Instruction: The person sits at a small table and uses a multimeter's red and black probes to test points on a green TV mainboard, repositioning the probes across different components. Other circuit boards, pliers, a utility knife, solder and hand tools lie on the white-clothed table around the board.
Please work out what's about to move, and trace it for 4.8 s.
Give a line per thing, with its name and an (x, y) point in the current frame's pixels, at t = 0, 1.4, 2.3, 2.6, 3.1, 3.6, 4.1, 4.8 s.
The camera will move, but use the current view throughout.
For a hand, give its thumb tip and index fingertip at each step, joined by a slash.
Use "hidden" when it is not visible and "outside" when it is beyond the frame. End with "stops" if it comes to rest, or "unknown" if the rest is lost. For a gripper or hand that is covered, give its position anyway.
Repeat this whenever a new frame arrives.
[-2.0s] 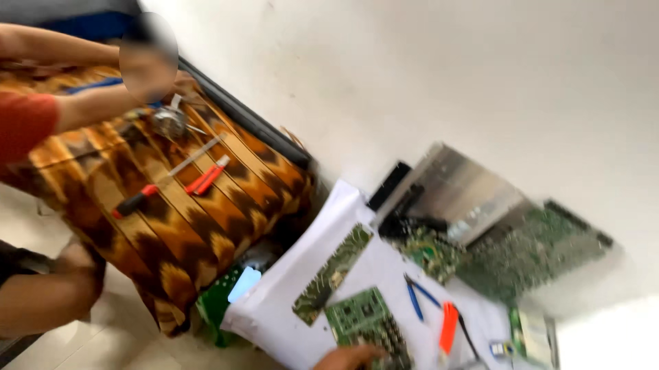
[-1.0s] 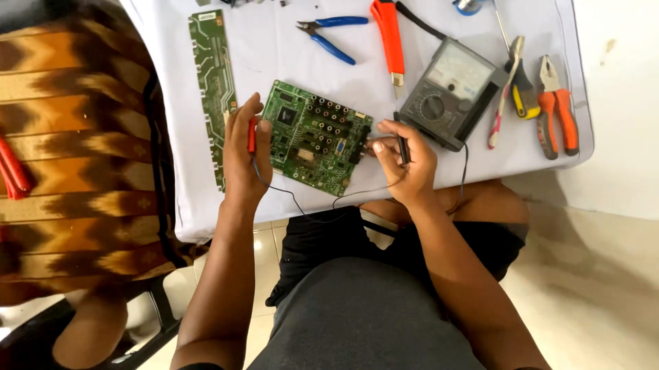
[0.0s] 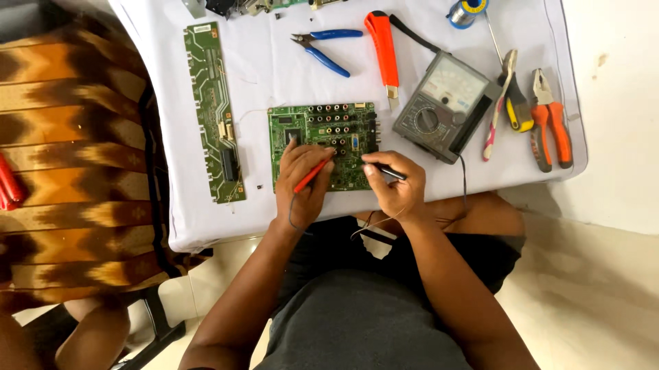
red multimeter probe: (311, 176) (324, 186) stops
left hand: (334, 164)/(333, 151) (342, 173)/(342, 173) stops

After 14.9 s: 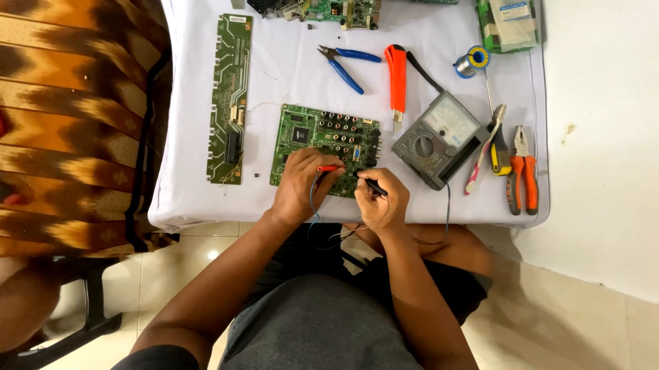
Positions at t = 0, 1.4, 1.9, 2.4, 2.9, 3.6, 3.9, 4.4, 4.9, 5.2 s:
green TV mainboard: (325, 151) (325, 151) (325, 151) (325, 151) (325, 151) (325, 156) (315, 168) (329, 140) stops
red multimeter probe: (329, 169) (331, 170) (332, 171) (331, 173) (296, 167) (250, 137) (250, 190) (256, 199) (274, 170) (273, 166)
black multimeter probe: (374, 186) (373, 185) (376, 182) (377, 183) (386, 182) (368, 168) (359, 148) (392, 129) (384, 182) (337, 183)
left hand: (342, 171)/(342, 166) (343, 171)/(343, 166) (345, 173)/(345, 167) (345, 173)/(347, 167) (311, 162)/(312, 158) (262, 132)/(266, 132) (261, 187)/(265, 187) (270, 195)/(275, 190) (291, 170)/(288, 164) (292, 164)/(288, 159)
right hand: (361, 179)/(360, 176) (361, 177)/(360, 174) (365, 175)/(363, 172) (364, 176)/(364, 171) (377, 171)/(373, 164) (354, 164)/(372, 145) (344, 153)/(349, 123) (380, 119)/(376, 113) (374, 178)/(377, 167) (323, 177)/(324, 173)

